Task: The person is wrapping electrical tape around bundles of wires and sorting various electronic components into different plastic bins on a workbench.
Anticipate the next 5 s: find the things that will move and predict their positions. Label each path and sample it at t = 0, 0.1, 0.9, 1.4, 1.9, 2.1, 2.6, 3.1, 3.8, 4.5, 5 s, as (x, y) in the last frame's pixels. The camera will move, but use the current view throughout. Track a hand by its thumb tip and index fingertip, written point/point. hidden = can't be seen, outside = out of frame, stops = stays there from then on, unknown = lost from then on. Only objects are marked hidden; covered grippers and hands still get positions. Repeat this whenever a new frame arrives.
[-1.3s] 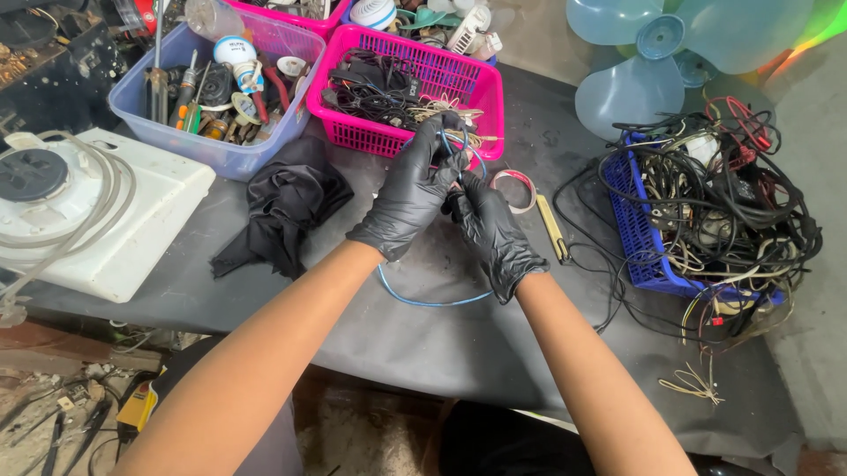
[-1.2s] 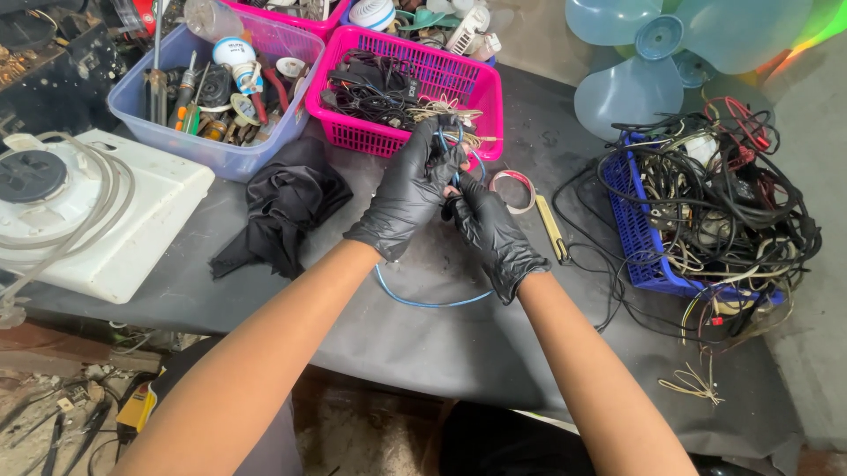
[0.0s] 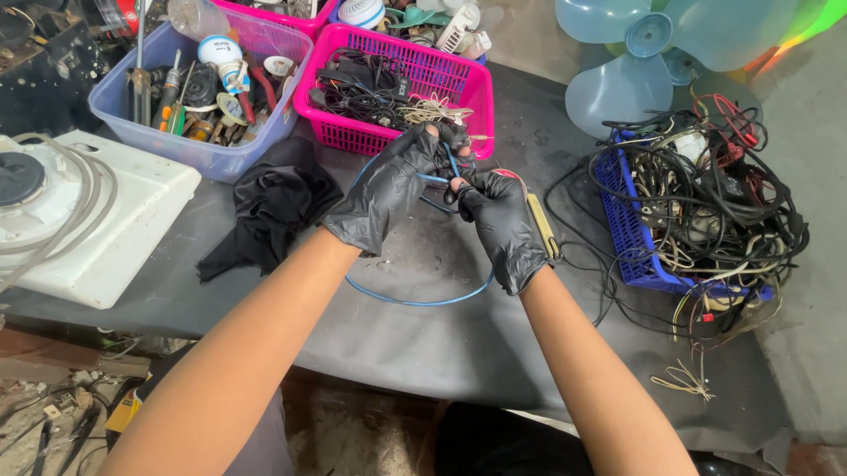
blue cable with plugs: (445, 181) (441, 189) (449, 175) (442, 180) (440, 194) (436, 197) (447, 194) (462, 188) (446, 188) (463, 178) (475, 183)
left hand: (440, 125)/(463, 130) (434, 123)/(458, 139) (458, 130)/(477, 153) (447, 142)/(448, 159) (456, 147)/(456, 167) (467, 155)/(467, 161) (477, 180)/(486, 160) (472, 201)/(482, 193) (460, 199)/(461, 189) (452, 177)/(475, 164) (471, 189)/(483, 178)
right hand: (450, 180)/(448, 197) (443, 184)/(440, 201) (447, 178)/(444, 200) (434, 174)/(429, 207) (442, 177)/(442, 200) (459, 149)/(455, 147) (459, 158)/(463, 141) (513, 139)/(499, 141) (459, 200)/(451, 165) (493, 204)/(504, 189) (494, 196)/(501, 188)

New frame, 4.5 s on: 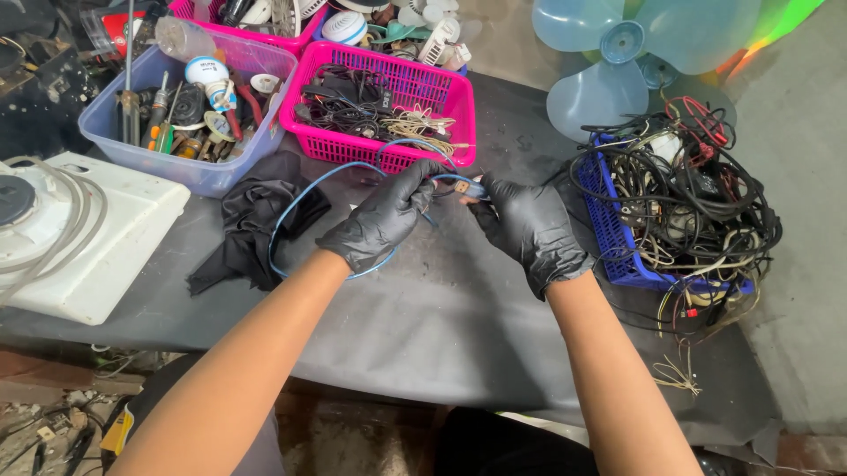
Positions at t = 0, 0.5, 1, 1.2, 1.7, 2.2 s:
left hand: (435, 185)/(457, 171) (454, 195)/(465, 184) (454, 180)/(457, 196) (454, 187)/(454, 194) (439, 211)/(449, 186) (440, 180)/(454, 165)
right hand: (476, 209)/(487, 194) (478, 201)/(484, 193) (455, 205)/(453, 178) (459, 204)/(454, 174) (461, 196)/(448, 172) (486, 200)/(477, 183)

